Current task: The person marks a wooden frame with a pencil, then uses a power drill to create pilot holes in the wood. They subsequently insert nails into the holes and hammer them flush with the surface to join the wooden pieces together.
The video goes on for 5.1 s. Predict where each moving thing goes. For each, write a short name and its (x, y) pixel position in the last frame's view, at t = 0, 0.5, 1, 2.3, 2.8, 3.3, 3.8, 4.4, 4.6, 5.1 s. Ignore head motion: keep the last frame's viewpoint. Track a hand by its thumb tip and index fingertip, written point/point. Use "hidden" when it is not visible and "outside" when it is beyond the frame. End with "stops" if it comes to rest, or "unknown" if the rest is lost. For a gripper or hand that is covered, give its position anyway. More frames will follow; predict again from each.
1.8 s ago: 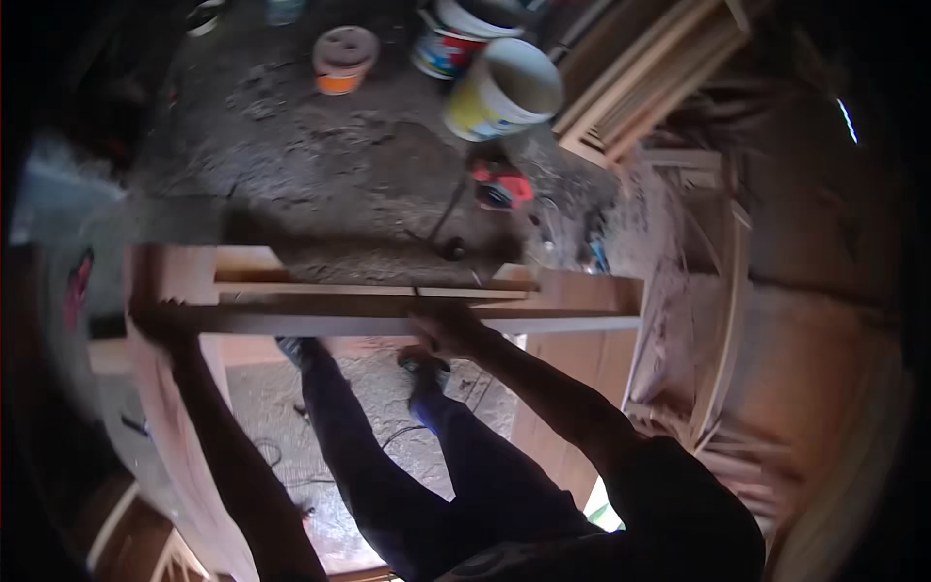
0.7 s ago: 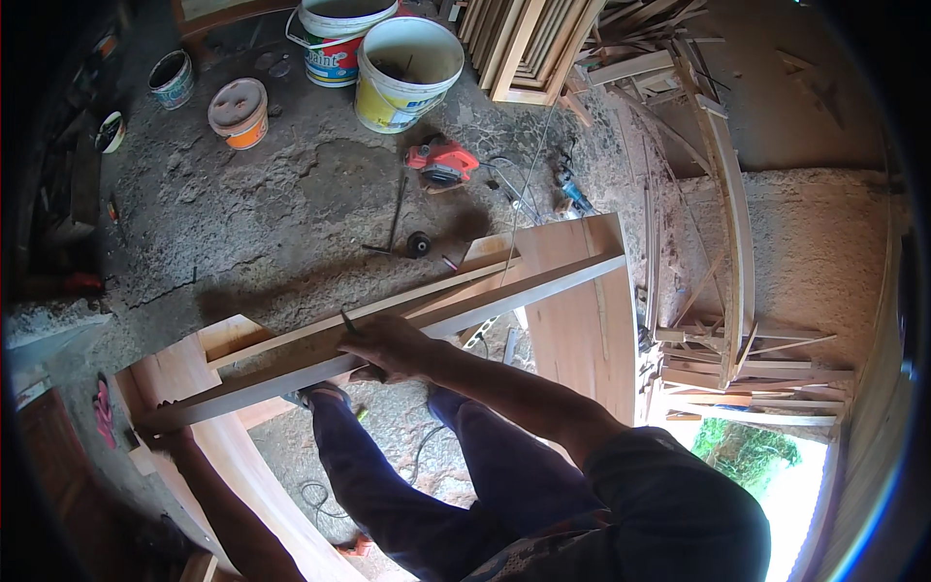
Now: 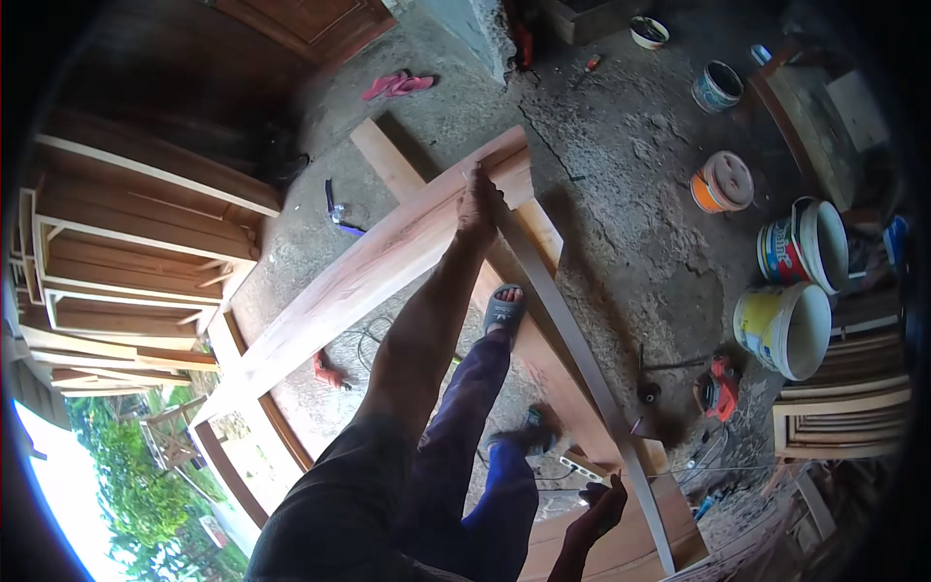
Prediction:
long narrow wooden rail: (585, 364) (599, 329) (606, 332) (632, 388) stops
left hand: (471, 167)/(487, 178) (487, 168)/(503, 177) (491, 168)/(508, 175) (499, 179)/(513, 186) (505, 179)/(506, 181) stops
right hand: (618, 490)/(613, 477) (662, 398)/(655, 387) (651, 347)/(643, 339) (480, 142)/(490, 147) (487, 149)/(495, 151) (488, 153)/(497, 156) (488, 151)/(497, 154) (489, 150)/(497, 153) (489, 146)/(498, 151) (488, 157)/(497, 161)

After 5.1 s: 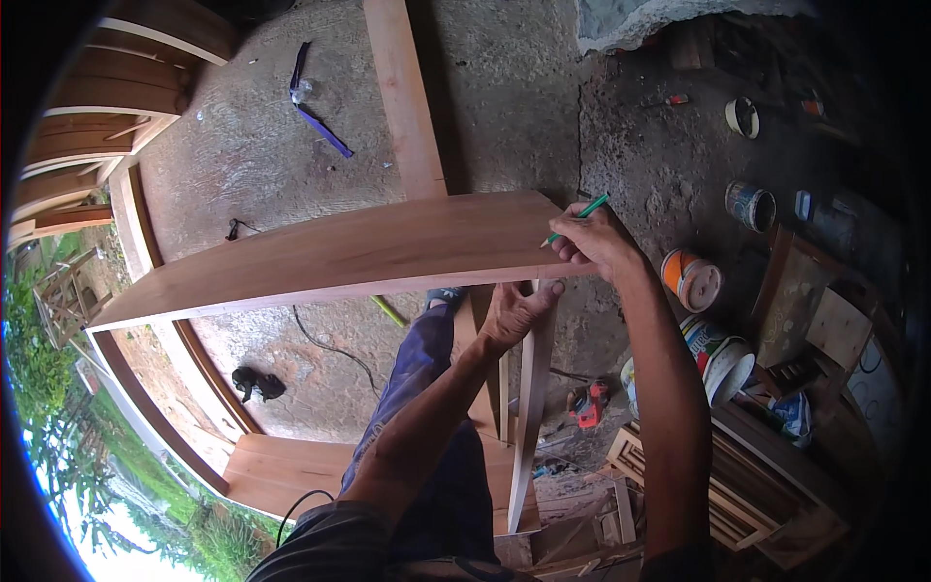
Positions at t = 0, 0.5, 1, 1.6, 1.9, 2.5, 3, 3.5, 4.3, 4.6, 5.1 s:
long narrow wooden rail: (532, 397) (533, 397) (510, 394) (493, 396) (493, 396) (507, 425) stops
green pencil: (575, 221) (577, 223) (631, 230) (546, 440) (524, 480) (498, 519) (500, 521) (500, 521) (500, 519) (501, 517) (492, 534)
left hand: (564, 292)/(546, 251) (567, 291)/(550, 251) (548, 278)/(549, 256) (485, 250)/(468, 211) (543, 467)/(557, 449) (502, 521)/(506, 509) (508, 516)/(509, 509) (505, 515)/(511, 502) (514, 522)/(513, 509) stops
right hand: (552, 221)/(557, 230) (553, 222)/(558, 230) (614, 210)/(602, 211) (535, 498)/(540, 490) (498, 533)/(501, 535) (505, 517)/(506, 518) (507, 519)/(503, 521) (507, 519)/(504, 521) (506, 517)/(503, 518) (506, 515)/(504, 518) (505, 537)/(508, 524)

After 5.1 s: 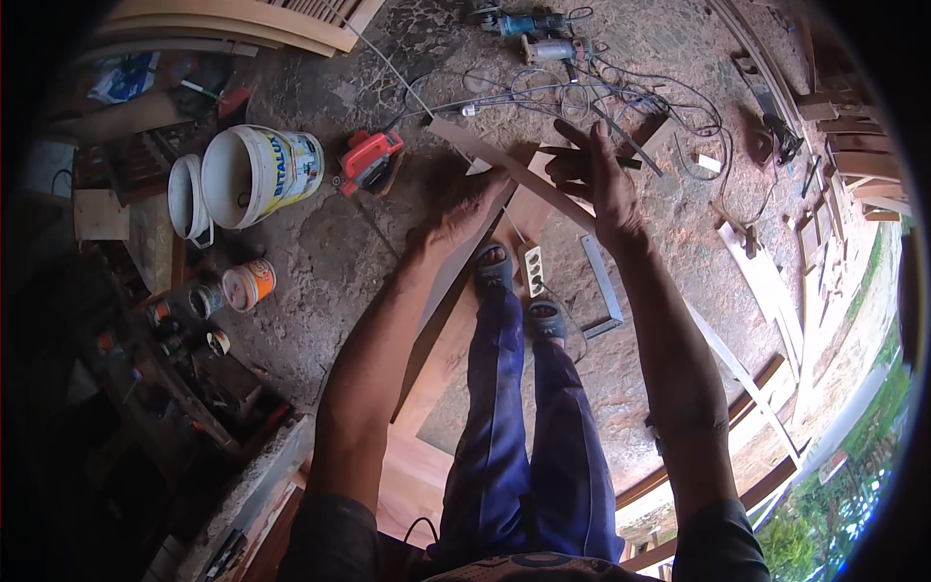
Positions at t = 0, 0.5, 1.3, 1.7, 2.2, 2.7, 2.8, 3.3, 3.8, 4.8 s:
long narrow wooden rail: (436, 291) (421, 313) (420, 311) (426, 303) (428, 302) (428, 301) (422, 301) (400, 300) (394, 342) (394, 430)
green pencil: (611, 160) (563, 187) (554, 199) (554, 191) (542, 191) (536, 189) (538, 188) (519, 256) (576, 409) (554, 397)
left hand: (503, 173)/(507, 173) (479, 184)/(476, 183) (491, 190)/(500, 190) (493, 184)/(502, 186) stops
right hand: (583, 132)/(557, 135) (556, 151)/(552, 167) (548, 158)/(542, 171) (549, 153)/(545, 167) (540, 156)/(536, 168) (536, 158)/(530, 169) (536, 156)/(531, 168) (613, 235)/(592, 215) (588, 436)/(585, 435) (568, 434)/(558, 428)

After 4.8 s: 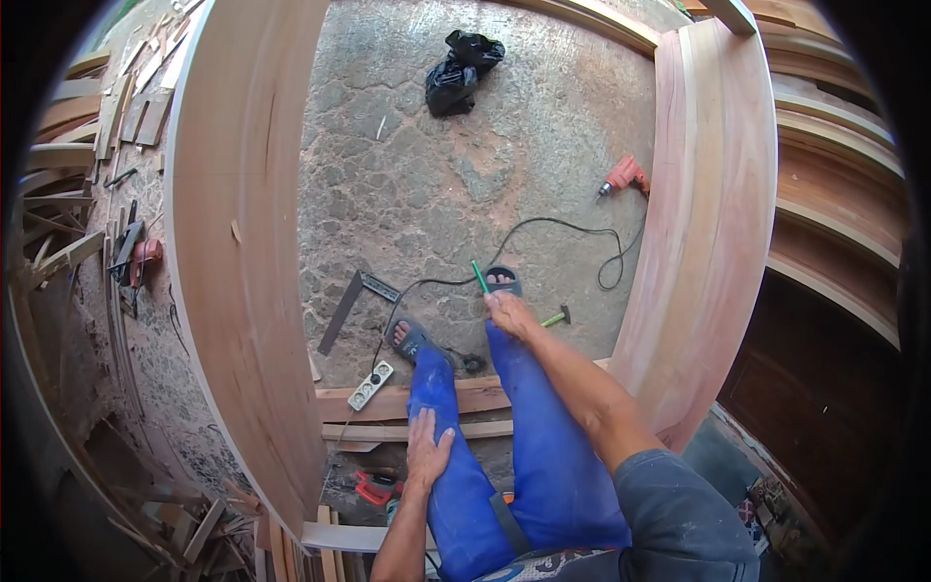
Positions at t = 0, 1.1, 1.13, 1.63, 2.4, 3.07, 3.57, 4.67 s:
long narrow wooden rail: (364, 540) (364, 540) (364, 540) (364, 540) (364, 540) (364, 540) (420, 560) (395, 570)
green pencil: (482, 281) (432, 263) (432, 263) (432, 263) hidden hidden hidden hidden
red corded power drill: (626, 175) (600, 188) (597, 186) (484, 333) outside outside outside (234, 544)
left hand: (450, 431)/(428, 412) (501, 403)/(476, 402) (498, 406)/(473, 405) (531, 338)/(467, 324) outside outside (335, 548)/(337, 535) (311, 532)/(316, 516)
right hand: (491, 297)/(494, 303) (596, 186)/(596, 184) (591, 191)/(590, 188) (524, 368)/(504, 307) outside outside outside (210, 528)/(221, 520)

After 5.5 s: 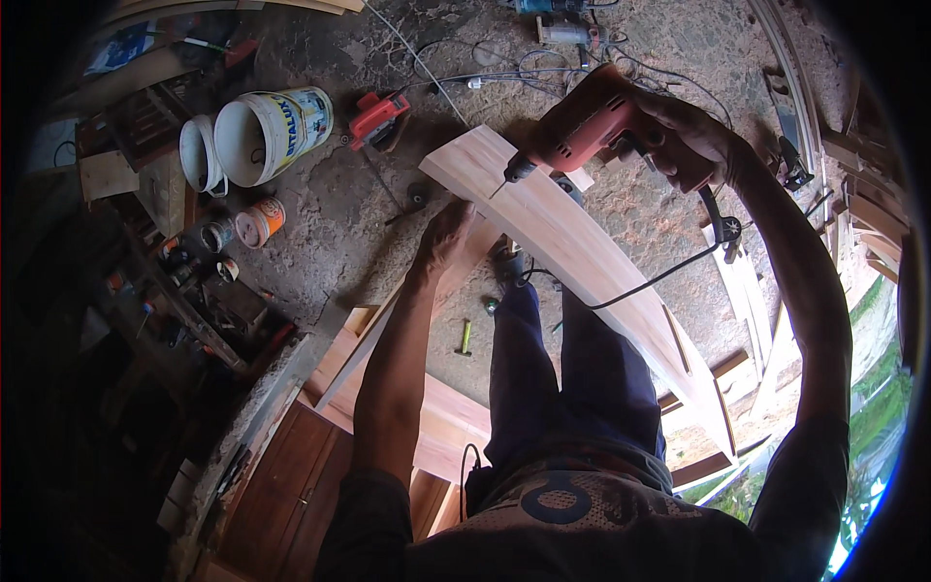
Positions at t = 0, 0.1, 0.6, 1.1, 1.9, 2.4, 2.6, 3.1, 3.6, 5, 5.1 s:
long narrow wooden rail: (378, 320) (380, 319) (378, 323) (378, 325) (377, 326) (378, 330) (372, 334) (366, 347) (361, 352) (434, 263) (434, 263)
left hand: (473, 209)/(476, 204) (474, 206)/(474, 210) (471, 201)/(470, 214) (472, 208)/(474, 202) (472, 203)/(474, 205) (471, 201)/(474, 204) (471, 200)/(474, 203) (468, 200)/(469, 210) (467, 201)/(468, 200) (455, 171)/(446, 171) (456, 170)/(447, 170)
right hand: (637, 87)/(645, 140) (636, 88)/(652, 140) (629, 87)/(651, 131) (623, 82)/(645, 125) (615, 90)/(647, 127) (618, 94)/(620, 133) (614, 94)/(612, 132) (617, 97)/(623, 137) (630, 92)/(629, 120) (635, 98)/(639, 133) (636, 97)/(641, 133)

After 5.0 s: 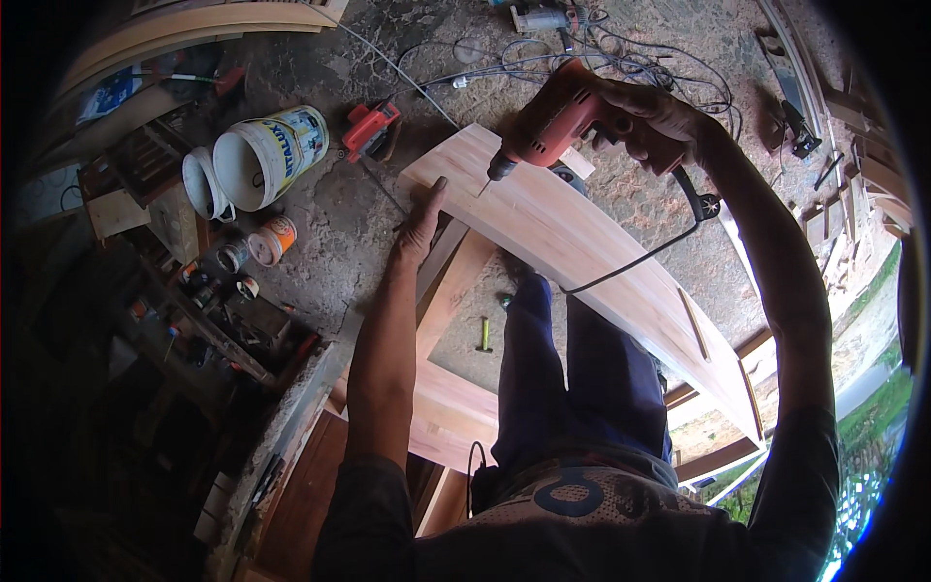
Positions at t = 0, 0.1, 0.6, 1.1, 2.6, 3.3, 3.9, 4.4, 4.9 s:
red corded power drill: (561, 115) (562, 115) (559, 115) (556, 111) (550, 112) (547, 113) (547, 116) (551, 114) (655, 90)
left hand: (438, 181)/(434, 179) (438, 181)/(435, 178) (439, 181)/(436, 179) (450, 180)/(446, 178) (452, 185)/(446, 185) (448, 183)/(447, 187) (449, 183)/(451, 186) (456, 186)/(456, 188) (430, 172)/(430, 167)
right hand: (601, 84)/(614, 120) (602, 83)/(616, 120) (604, 84)/(621, 122) (589, 76)/(595, 109) (586, 83)/(592, 109) (587, 86)/(598, 114) (585, 88)/(602, 115) (594, 82)/(600, 103) (722, 120)/(686, 107)

